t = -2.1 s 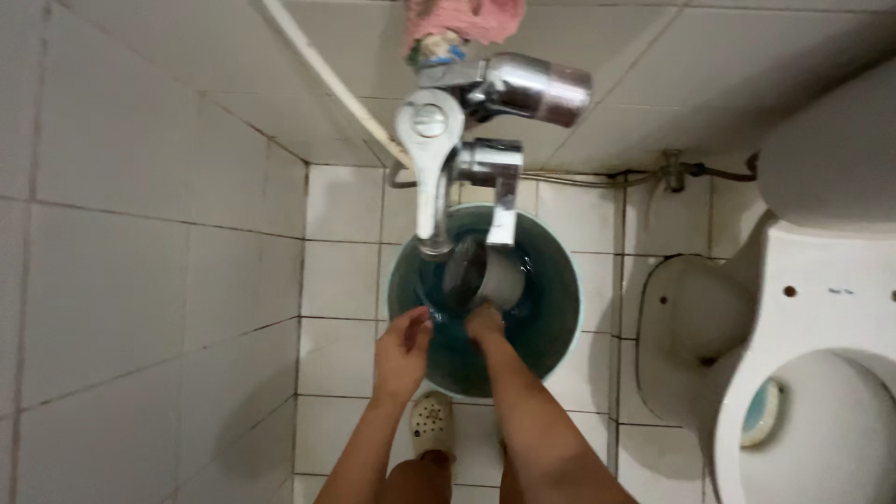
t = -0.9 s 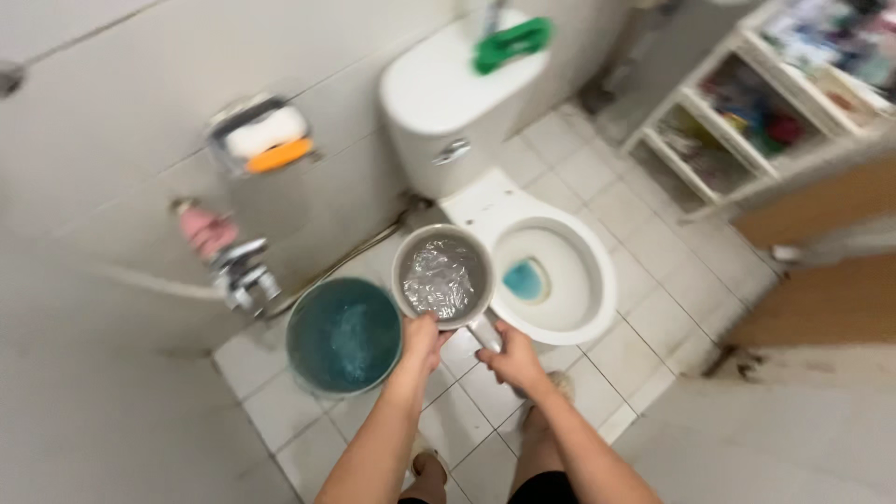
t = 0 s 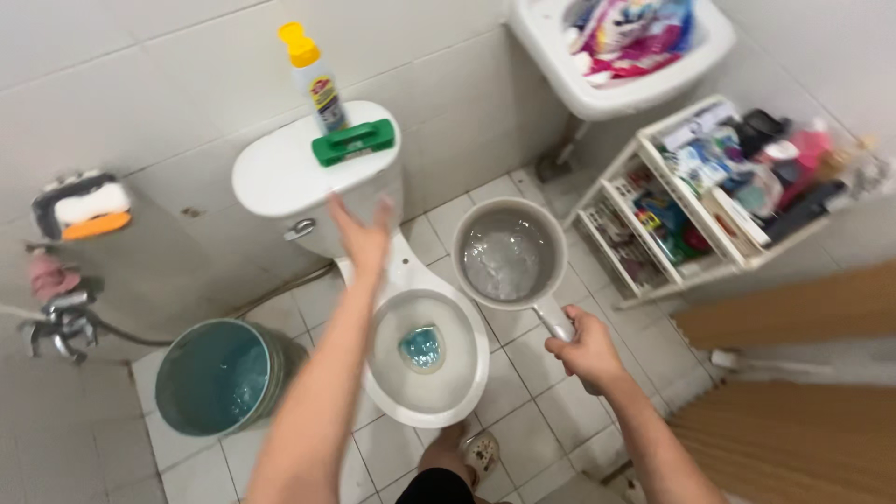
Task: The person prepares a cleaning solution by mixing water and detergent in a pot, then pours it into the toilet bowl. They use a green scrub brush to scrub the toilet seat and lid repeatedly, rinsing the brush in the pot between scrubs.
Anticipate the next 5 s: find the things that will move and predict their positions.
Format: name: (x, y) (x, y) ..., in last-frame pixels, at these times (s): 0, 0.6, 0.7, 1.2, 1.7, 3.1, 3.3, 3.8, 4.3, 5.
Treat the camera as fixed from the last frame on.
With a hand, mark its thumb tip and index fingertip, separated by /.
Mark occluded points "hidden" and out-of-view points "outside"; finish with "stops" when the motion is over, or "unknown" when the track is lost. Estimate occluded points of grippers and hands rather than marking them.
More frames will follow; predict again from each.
gray plastic water dipper: (510, 253) (348, 168) (309, 163) (283, 128) (275, 114) stops
white cleaner bottle with yellow cap: (316, 83) (316, 83) (316, 83) (316, 83) (316, 83) outside outside outside outside (668, 17)
purple Surf detergent bag: (626, 21) (626, 21) (626, 21) (626, 21) (626, 21) (626, 21) (626, 21) (626, 21) (626, 21) outside
left hand: (387, 202)/(331, 194) (297, 192)/(282, 199) (288, 189)/(266, 194) (275, 158)/(247, 159) (279, 133)/(236, 141) (655, 14)/outside (656, 11)/outside (656, 20)/outside (664, 20)/outside outside
right hand: (546, 342)/(550, 320) (411, 218)/(406, 202) (372, 207)/(371, 195) (337, 167)/(338, 158) (343, 81)/(350, 33) outside outside outside outside outside

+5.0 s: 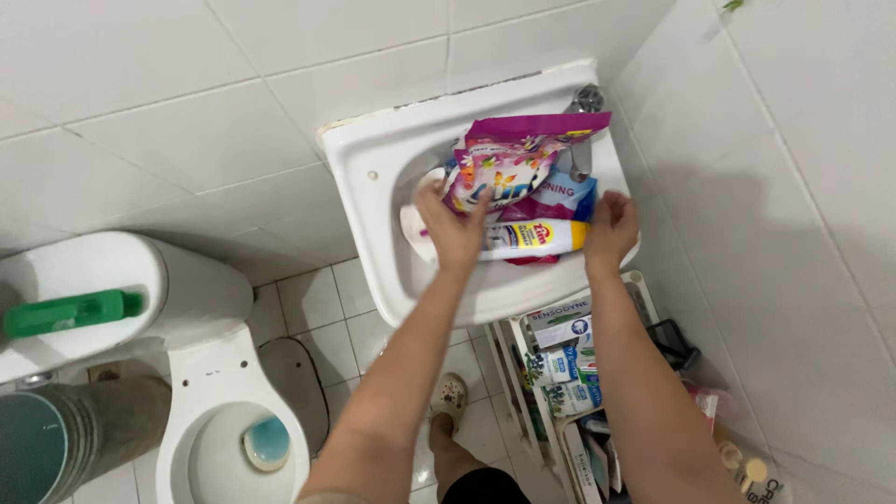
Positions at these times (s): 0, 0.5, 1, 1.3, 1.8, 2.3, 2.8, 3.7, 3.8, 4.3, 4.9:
purple Surf detergent bag: (512, 162) (500, 161) (463, 123) (217, 214) outside outside outside outside outside outside outside
left hand: (494, 193)/(448, 176) (464, 156)/(459, 155) (394, 125)/(403, 127) (137, 180)/(167, 173) outside outside outside outside outside outside outside
right hand: (606, 199)/(615, 187) (547, 126)/(552, 115) (558, 95)/(557, 80) (369, 188)/(365, 175) outside outside outside outside outside outside outside

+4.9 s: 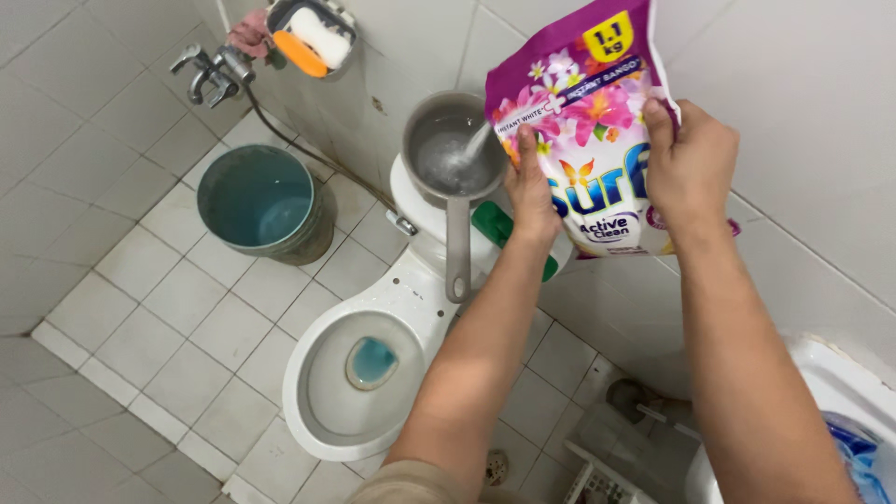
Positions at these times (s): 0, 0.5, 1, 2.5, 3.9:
purple Surf detergent bag: (588, 137) (722, 203) outside outside outside
green scrub brush: (500, 230) (500, 230) (500, 230) (500, 230) (851, 414)
left hand: (525, 131)/(532, 121) (674, 182)/(653, 150) outside (547, 296)/(548, 272) (790, 421)/(806, 407)
right hand: (652, 103)/(657, 125) (773, 246)/(742, 229) outside (567, 283)/(590, 255) (823, 443)/(836, 441)

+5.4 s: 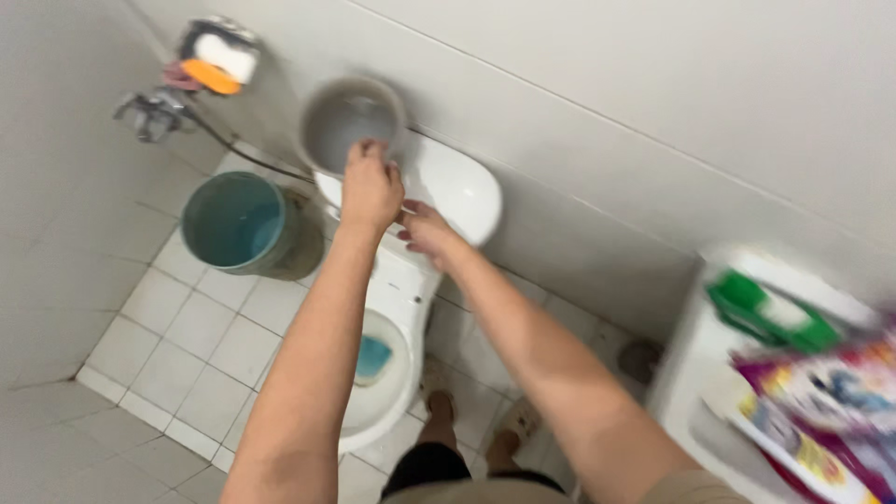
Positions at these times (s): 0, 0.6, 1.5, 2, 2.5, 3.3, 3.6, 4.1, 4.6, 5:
gray plastic water dipper: (351, 126) (352, 128) (369, 124) (484, 181) (460, 168) (522, 209) (476, 288) (417, 336) (332, 361) (234, 410)
left hand: (393, 167)/(388, 143) (392, 174)/(394, 161) (427, 173)/(427, 165) (516, 215)/(514, 201) (507, 192)/(518, 176) (545, 238)/(543, 219) (507, 289)/(504, 276) (434, 319)/(439, 312) (366, 340)/(371, 319) (313, 368)/(318, 358)
right hand: (397, 209)/(399, 201) (388, 187)/(398, 198) (425, 181)/(432, 193) (530, 231)/(546, 246) (504, 211)/(515, 226) (573, 256)/(578, 266) (529, 320)/(536, 329) (460, 356)/(462, 360) (392, 378)/(402, 376) (327, 419)/(337, 403)

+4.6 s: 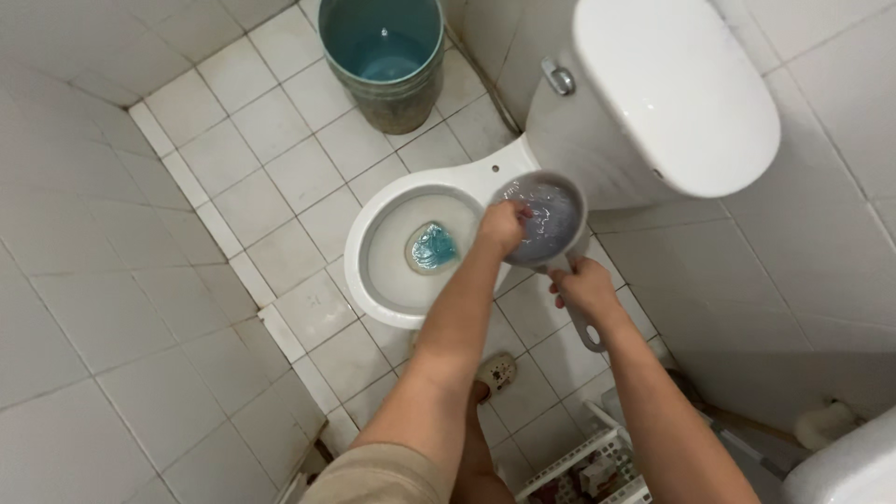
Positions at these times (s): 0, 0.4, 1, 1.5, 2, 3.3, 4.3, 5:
gray plastic water dipper: (540, 220) (444, 211) (410, 220) (470, 248) (559, 234) (405, 214) (729, 105) (741, 125)
left hand: (515, 227)/(526, 211) (445, 226)/(448, 220) (430, 237)/(429, 226) (433, 254)/(431, 254) (537, 250)/(550, 230) (374, 220)/(379, 220) (676, 157)/(675, 148) (614, 117)/(616, 127)
right hand: (553, 271)/(556, 276) (482, 275)/(493, 265) (450, 273)/(466, 241) (498, 300)/(510, 276) (568, 290)/(576, 294) (433, 268)/(444, 255) (749, 186)/(739, 189) (747, 238)/(736, 228)

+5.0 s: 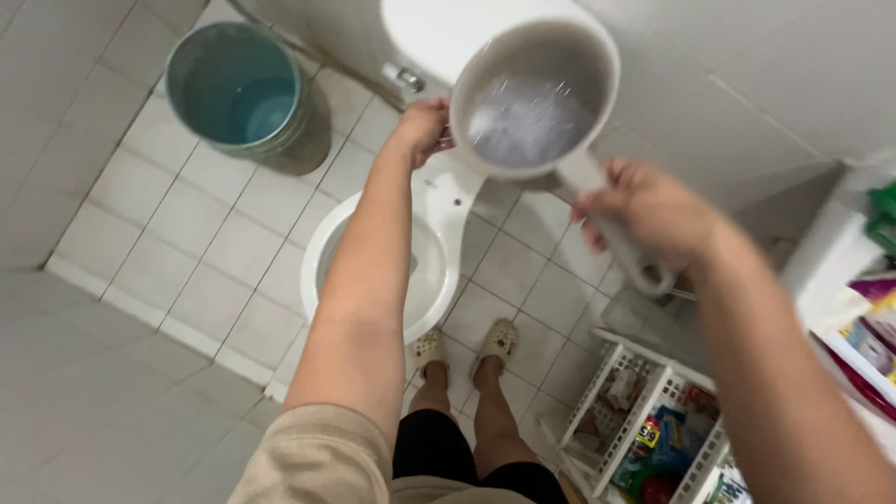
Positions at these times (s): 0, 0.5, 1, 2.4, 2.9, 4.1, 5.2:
gray plastic water dipper: (535, 98) (332, 286) (342, 317) outside outside outside outside
green scrub brush: (883, 221) (883, 221) (883, 221) (883, 221) outside (706, 180) (722, 165)
left hand: (452, 105)/(459, 113) (318, 278)/(327, 282) (340, 321)/(346, 328) (801, 220)/(799, 218) (816, 186)/(821, 181) (648, 171)/(649, 184) (664, 167)/(651, 157)
right hand: (583, 203)/(578, 189) (388, 340)/(389, 317) (383, 368)/(388, 344) (894, 434)/outside outside (859, 371)/(858, 371) outside

